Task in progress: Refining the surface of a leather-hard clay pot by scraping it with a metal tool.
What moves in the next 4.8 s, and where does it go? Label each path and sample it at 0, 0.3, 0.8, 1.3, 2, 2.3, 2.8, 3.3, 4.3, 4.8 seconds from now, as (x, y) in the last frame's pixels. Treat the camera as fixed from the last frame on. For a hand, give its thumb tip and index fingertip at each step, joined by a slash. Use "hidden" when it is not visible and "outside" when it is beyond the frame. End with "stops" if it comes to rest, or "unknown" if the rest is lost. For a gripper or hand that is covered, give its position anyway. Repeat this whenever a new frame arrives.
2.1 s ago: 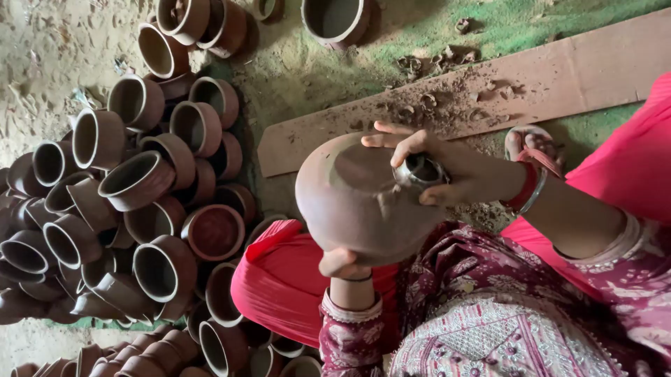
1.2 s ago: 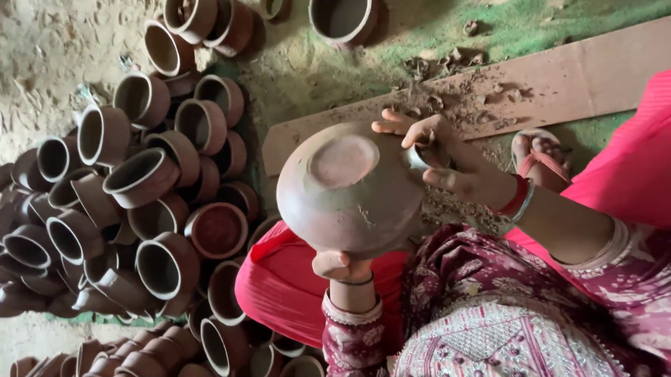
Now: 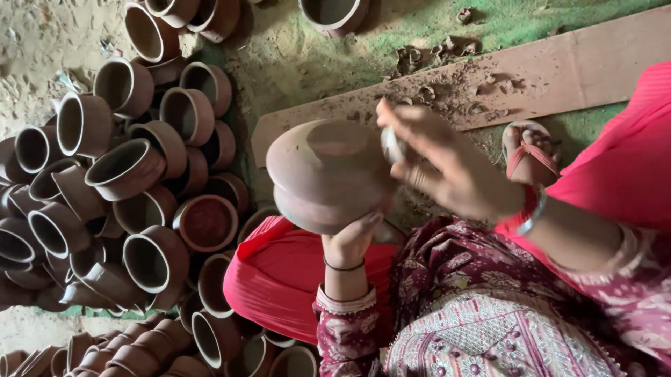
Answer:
shallow clay pot: (331, 175) (353, 174) (404, 176) (374, 158) (376, 162) (359, 170) (328, 162) (353, 172) (380, 185) (398, 136)
metal ring scraper: (394, 146) (385, 197) (408, 91) (397, 205) (383, 195) (404, 111) (410, 163) (369, 170) hidden hidden
left hand: (375, 216)/(352, 173) (378, 240)/(366, 168) (411, 237)/(415, 202) (330, 176)/(349, 158) (341, 199)/(355, 201) (309, 204)/(317, 181) (265, 218)/(278, 174) (393, 210)/(375, 184) (373, 206)/(371, 171) (424, 205)/(405, 194)
right hand: (395, 172)/(384, 114) (393, 230)/(350, 185) (421, 81)/(395, 77) (388, 248)/(361, 213) (385, 212)/(366, 172) (413, 114)/(395, 87) (402, 164)/(389, 136) (360, 184)/(359, 130) (403, 169)/(386, 137) (430, 184)/(410, 162)

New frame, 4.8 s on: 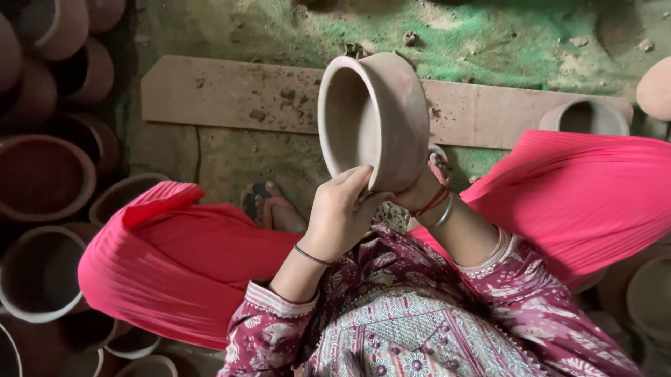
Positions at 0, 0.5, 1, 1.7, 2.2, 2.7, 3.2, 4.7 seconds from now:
shallow clay pot: (374, 124) (352, 122) (329, 143) (372, 166) (377, 173) (370, 170) (354, 166) (349, 164)
metal ring scraper: hidden hidden (426, 129) (433, 133) (439, 136) (422, 209) (373, 199) (368, 180)
left hand: (390, 197)/(376, 182) (372, 200)/(381, 155) (341, 228)/(308, 109) (358, 229)/(350, 127) (347, 189)/(336, 210) (329, 189)/(322, 202) (330, 185)/(356, 197) (334, 188)/(367, 198)
right hand: (377, 183)/(367, 155) (384, 168)/(366, 155) (444, 133)/(408, 108) (404, 132)/(403, 92) (458, 136)/(445, 87) (395, 226)/(409, 163) (352, 218)/(367, 162) (358, 211)/(362, 145)

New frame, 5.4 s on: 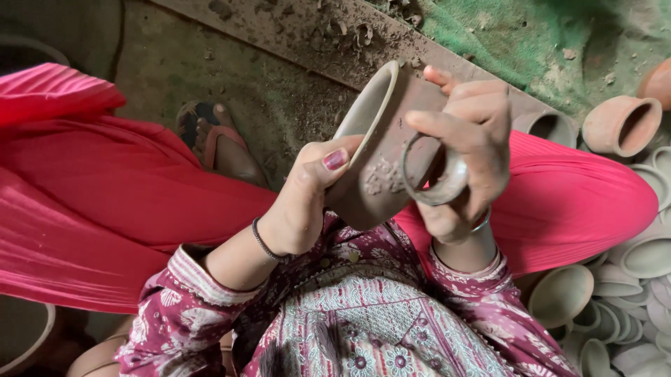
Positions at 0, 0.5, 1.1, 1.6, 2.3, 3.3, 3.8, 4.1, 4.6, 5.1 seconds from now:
shallow clay pot: (386, 145) (379, 142) (365, 120) (386, 80) (398, 194) outside outside outside stops
metal ring scraper: (434, 169) (482, 59) hidden hidden hidden hidden hidden (538, 25) hidden hidden
left hand: (344, 147)/(398, 149) (321, 122)/(376, 120) (398, 189)/(391, 150) (389, 179)/(384, 151) (322, 186)/(341, 199) outside outside outside outside outside
right hand: (428, 209)/(407, 122) (475, 83)/(447, 60) (411, 102)/(402, 77) (388, 113)/(392, 76) (438, 111)/(441, 60) unknown

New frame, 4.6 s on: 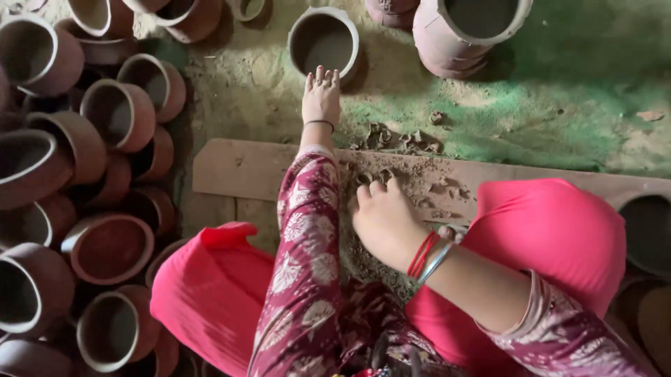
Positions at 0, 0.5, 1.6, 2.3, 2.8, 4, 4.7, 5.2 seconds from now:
metal ring scraper: hidden hidden (434, 206) (432, 212) (478, 210) (473, 287) (493, 256) (472, 264)
shallow clay pot with rough seams: (323, 46) (324, 75) (385, 297) (392, 315) (374, 313) (364, 255) (366, 249) (372, 252)
left hand: (333, 91)/(335, 70) (305, 75)/(307, 75) (317, 246)/(326, 257) (346, 269)/(348, 274) (369, 285)/(363, 280) (334, 242)/(302, 193) (331, 239)/(307, 193) (331, 240)/(311, 202)
right hand: (368, 220)/(371, 211) (356, 171)/(374, 148) (447, 214)/(422, 188) (441, 217)/(416, 190) (508, 232)/(480, 169) (476, 302)/(462, 244) (501, 274)/(487, 231) (473, 275)/(471, 236)

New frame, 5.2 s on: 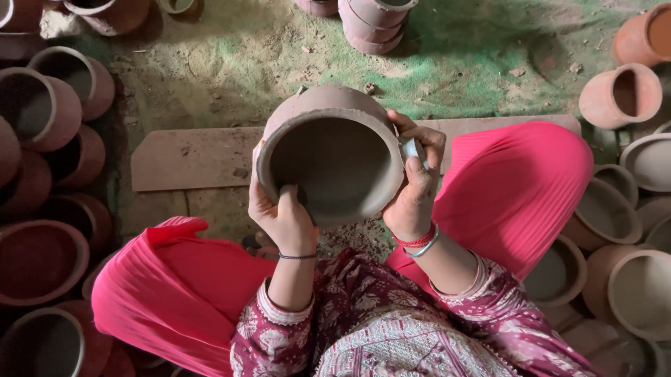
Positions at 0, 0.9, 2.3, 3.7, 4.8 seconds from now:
metal ring scraper: (413, 152) (408, 151) (387, 149) (363, 185) (403, 143)
shallow clay pot with rough seams: (330, 157) (325, 156) (336, 189) (342, 222) (333, 169)
left hand: (291, 187)/(265, 150) (289, 187)/(256, 145) (288, 206)/(298, 155) (315, 208)/(287, 126) (286, 193)/(276, 144)
right hand: (415, 157)/(407, 133) (411, 149)/(400, 129) (383, 150)/(374, 140) (352, 205)/(347, 176) (415, 149)/(393, 132)

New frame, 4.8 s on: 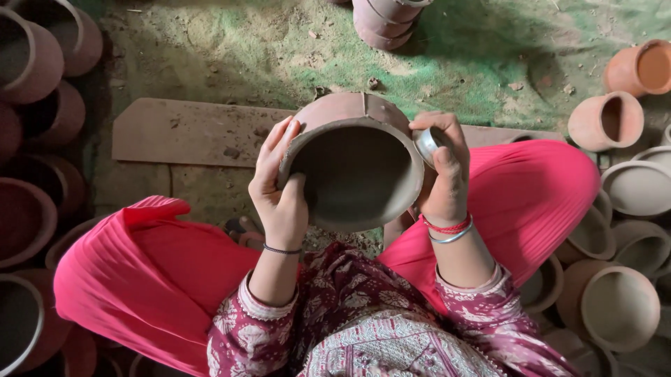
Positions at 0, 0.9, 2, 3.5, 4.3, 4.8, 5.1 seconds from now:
metal ring scraper: (430, 146) (408, 143) (395, 165) (374, 187) (438, 142) (429, 162) (419, 160)
shallow clay pot with rough seams: (351, 162) (355, 181) (355, 199) (356, 223) (353, 170) (348, 179) (353, 184)
left hand: (296, 181)/(293, 127) (301, 192)/(325, 145) (304, 195)/(335, 152) (312, 206)/(333, 129) (303, 170)/(286, 121) (290, 191)/(290, 135) (296, 189)/(312, 146)
right hand: (445, 154)/(419, 133) (418, 148)/(397, 137) (390, 166)/(382, 154) (363, 198)/(357, 183) (398, 158)/(431, 120) (429, 175)/(418, 144) (414, 170)/(403, 146)

